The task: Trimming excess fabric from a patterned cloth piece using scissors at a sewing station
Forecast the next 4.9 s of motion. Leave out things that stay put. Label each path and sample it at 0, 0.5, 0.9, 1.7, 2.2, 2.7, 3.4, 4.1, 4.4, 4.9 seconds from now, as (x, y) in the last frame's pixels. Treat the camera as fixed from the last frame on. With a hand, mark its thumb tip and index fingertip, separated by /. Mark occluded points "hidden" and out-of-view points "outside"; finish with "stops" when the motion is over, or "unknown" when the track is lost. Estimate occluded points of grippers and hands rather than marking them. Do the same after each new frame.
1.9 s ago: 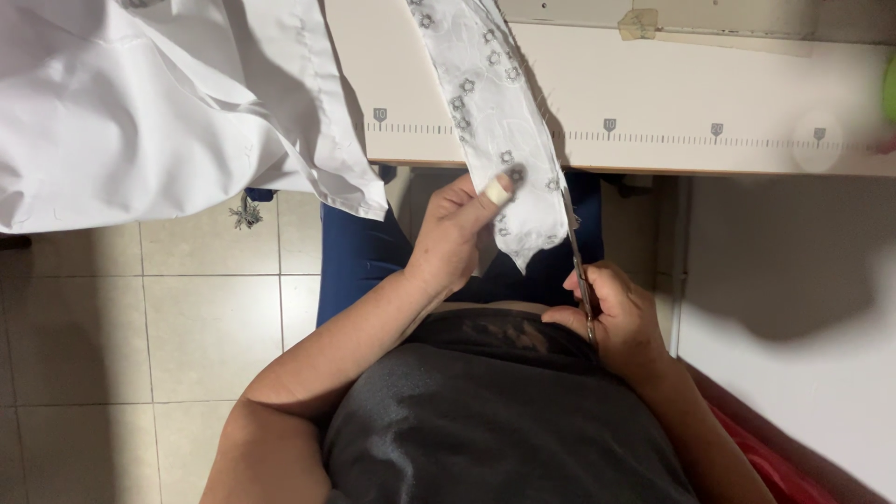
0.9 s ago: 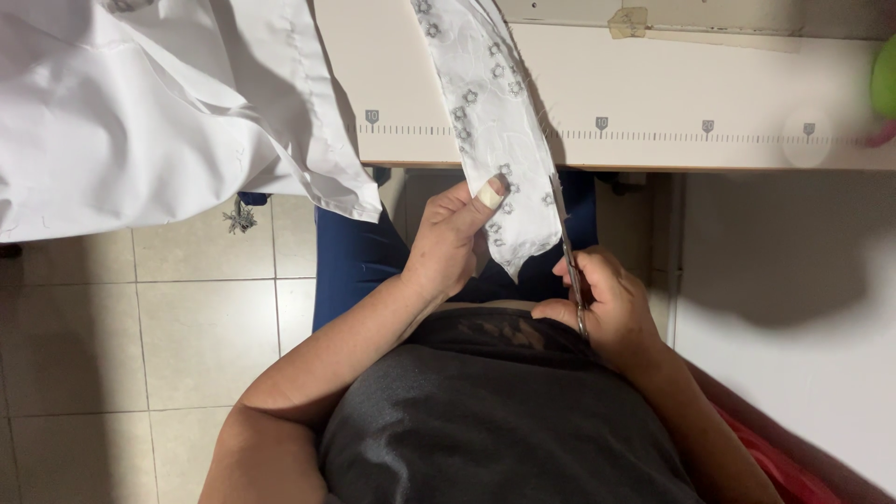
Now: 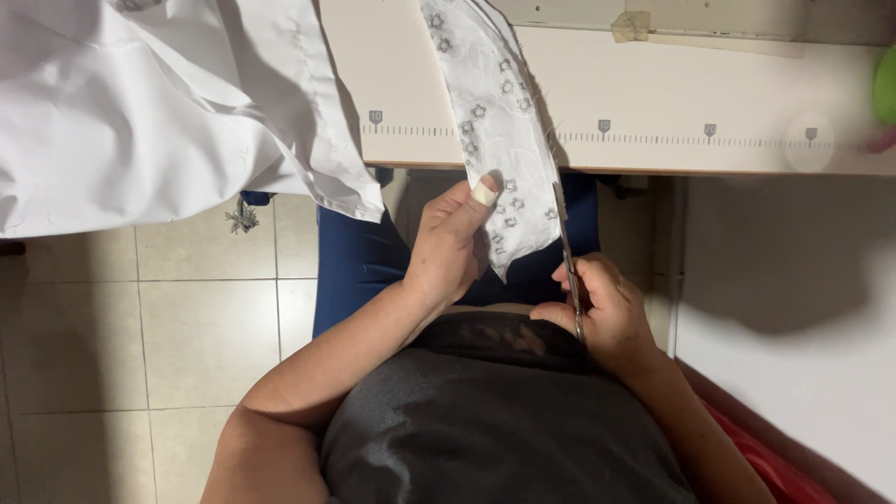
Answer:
white flower-patterned fabric piece: (503, 134) (501, 135) (500, 128) (494, 141) (494, 137) (498, 136) (500, 135) (487, 132) (486, 133) (480, 149)
metal scissors: (568, 262) (567, 262) (572, 269) (570, 268) (568, 263) (567, 262) (566, 260) (685, 269) (597, 94) outside
left hand: (491, 163)/(513, 176) (489, 170)/(509, 180) (481, 165)/(500, 171) (482, 171)/(501, 175) (479, 169)/(500, 173) (483, 173)/(502, 179) (488, 181)/(505, 183) (480, 187)/(504, 191) (480, 186)/(475, 228) (471, 189)/(447, 235)
right hand: (533, 306)/(558, 272) (533, 309)/(558, 280) (539, 318)/(561, 287) (533, 313)/(558, 276) (532, 315)/(558, 276) (531, 310)/(557, 280) (528, 305)/(552, 275) (635, 291)/(661, 245) (546, 152)/(567, 99) (439, 27)/outside

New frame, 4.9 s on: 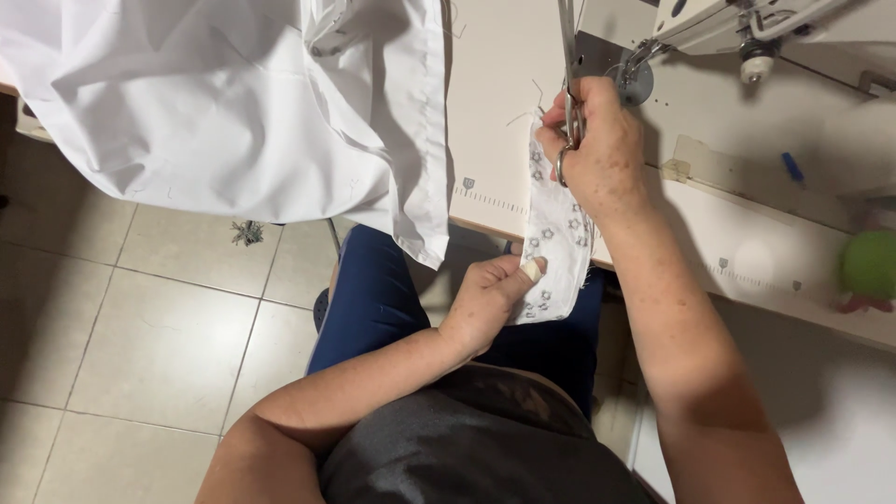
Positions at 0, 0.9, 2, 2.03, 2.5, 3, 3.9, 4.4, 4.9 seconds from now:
white flower-patterned fabric piece: (557, 231) (556, 220) (543, 227) (543, 225) (544, 224) (548, 214) (546, 214) (551, 219) (554, 219)
metal scissors: (570, 91) (578, 89) (545, 131) (545, 132) (584, 164) (591, 358) (574, 334) (581, 333) (583, 336)
left hand: (541, 261)/(510, 295) (546, 256)/(508, 290) (542, 254)/(546, 246) (542, 253)/(547, 249) (542, 251)/(530, 270) (555, 240)/(553, 248) (552, 240)/(551, 252) (560, 245)/(560, 252) (559, 242)/(560, 249)
right hand: (545, 131)/(563, 102) (556, 120)/(565, 92) (525, 131)/(525, 135) (525, 129)/(525, 134) (532, 157)/(584, 157) (563, 393)/(596, 347) (539, 363)/(565, 319) (544, 369)/(571, 321) (544, 366)/(571, 329)

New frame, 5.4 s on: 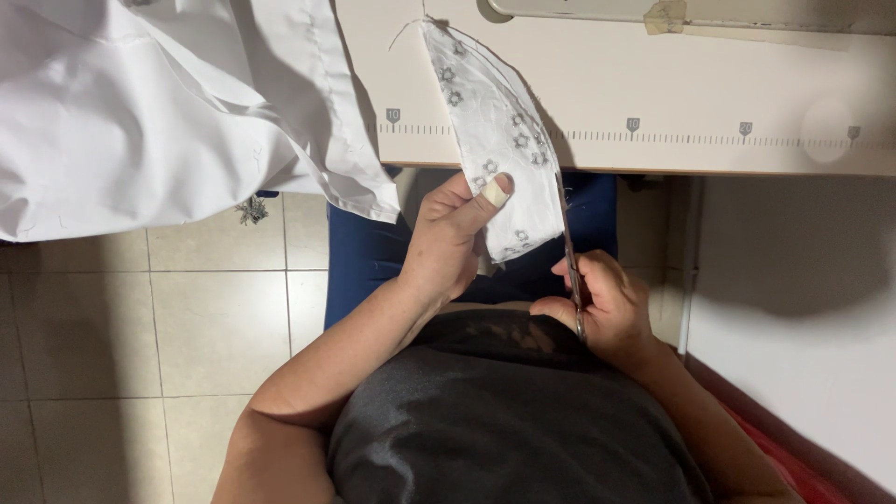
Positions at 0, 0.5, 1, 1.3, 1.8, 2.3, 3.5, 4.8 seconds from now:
white flower-patterned fabric piece: (498, 140) (498, 140) (499, 143) (502, 143) (502, 149) (504, 147) (502, 147) (483, 158)
metal scissors: (571, 260) (571, 255) (567, 254) (568, 251) (564, 249) (565, 252) (647, 275) (464, 21)
left hand: (505, 168)/(514, 173) (507, 174)/(516, 178) (505, 181)/(513, 181) (505, 182)/(512, 184) (510, 190)/(516, 195) (508, 190)/(517, 193) (507, 204)/(519, 197) (470, 184)/(469, 224)
right hand: (533, 302)/(558, 264) (529, 297)/(557, 251) (524, 297)/(551, 252) (526, 291)/(551, 251) (520, 294)/(551, 248) (524, 287)/(550, 254) (601, 304)/(614, 279) (441, 68)/(443, 26)

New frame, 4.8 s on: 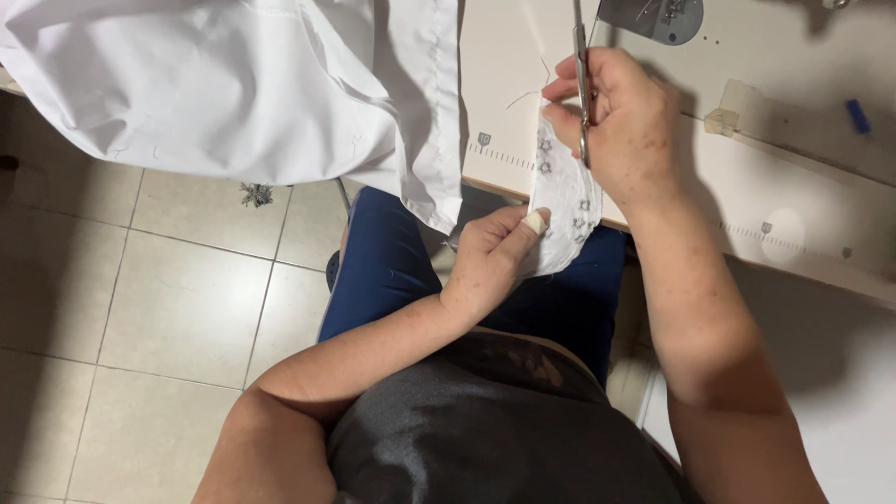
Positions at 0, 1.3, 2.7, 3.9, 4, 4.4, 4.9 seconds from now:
white flower-patterned fabric piece: (564, 193) (569, 185) (573, 174) (639, 146) (652, 153) (661, 155) (664, 156)
metal scissors: (582, 77) (592, 65) (669, 110) (636, 284) (641, 276) stops
left hand: (543, 214)/(532, 249) (550, 217)/(562, 229) (569, 214)/(574, 130) (611, 207)/(636, 94) (617, 213)/(652, 99) (619, 221)/(655, 111) (628, 220)/(661, 115)
right hand: (547, 109)/(565, 76) (549, 109)/(570, 71) (604, 121)/(649, 82) (574, 331)/(620, 270) (579, 326)/(624, 265) (582, 321)/(625, 269) (581, 322)/(624, 280)

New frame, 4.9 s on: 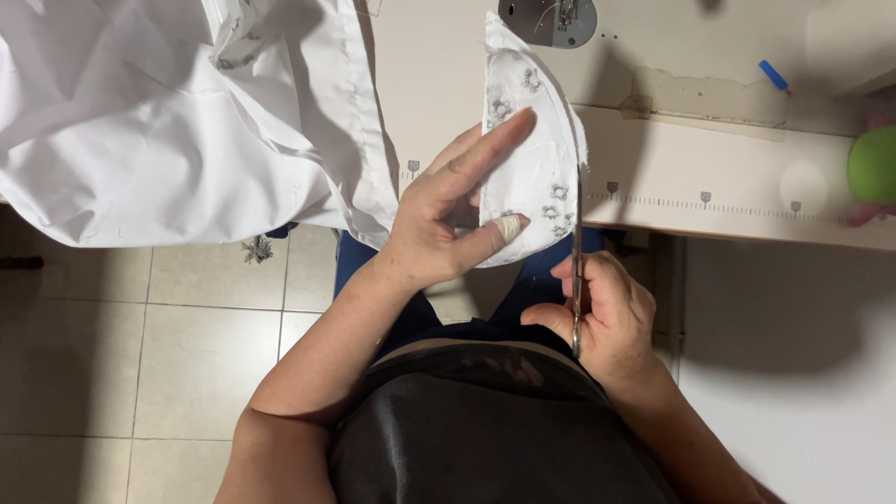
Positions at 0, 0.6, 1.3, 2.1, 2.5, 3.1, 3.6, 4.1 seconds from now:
white flower-patterned fabric piece: (533, 157) (539, 169) (545, 180) (546, 197) (550, 204) (550, 217) (551, 212) (548, 204)
left hand: (524, 219)/(515, 123) (525, 230)/(524, 144) (524, 239)/(535, 162) (522, 244)/(539, 177) (523, 255)/(546, 188) (523, 258)/(550, 200) (526, 252)/(550, 206) (531, 214)/(550, 170)
right hand: (524, 320)/(561, 273) (527, 331)/(561, 273) (526, 324)/(564, 270) (533, 326)/(565, 283) (535, 330)/(577, 278) (541, 331)/(579, 285) (535, 309)/(571, 274) (533, 307)/(567, 271)

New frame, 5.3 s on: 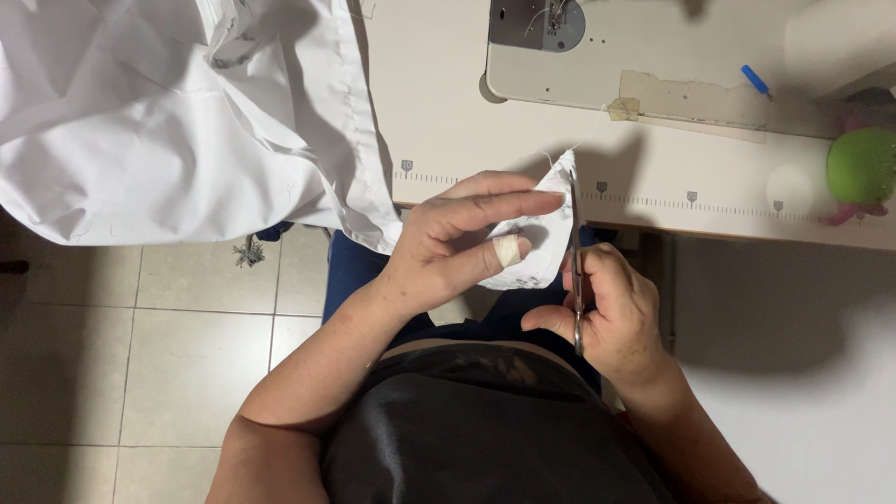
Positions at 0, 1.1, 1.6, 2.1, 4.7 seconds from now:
white flower-patterned fabric piece: (540, 232) (529, 263) (528, 270) (503, 270) (577, 172)
metal scissors: (577, 260) (573, 265) (585, 271) (586, 282) hidden
left hand: (524, 248)/(545, 200) (519, 270)/(543, 233) (516, 272)/(541, 238) (516, 247)/(533, 228) (431, 144)/(408, 114)
right hand: (525, 310)/(568, 267) (521, 315)/(562, 270) (528, 315)/(562, 283) (539, 317)/(584, 277) unknown

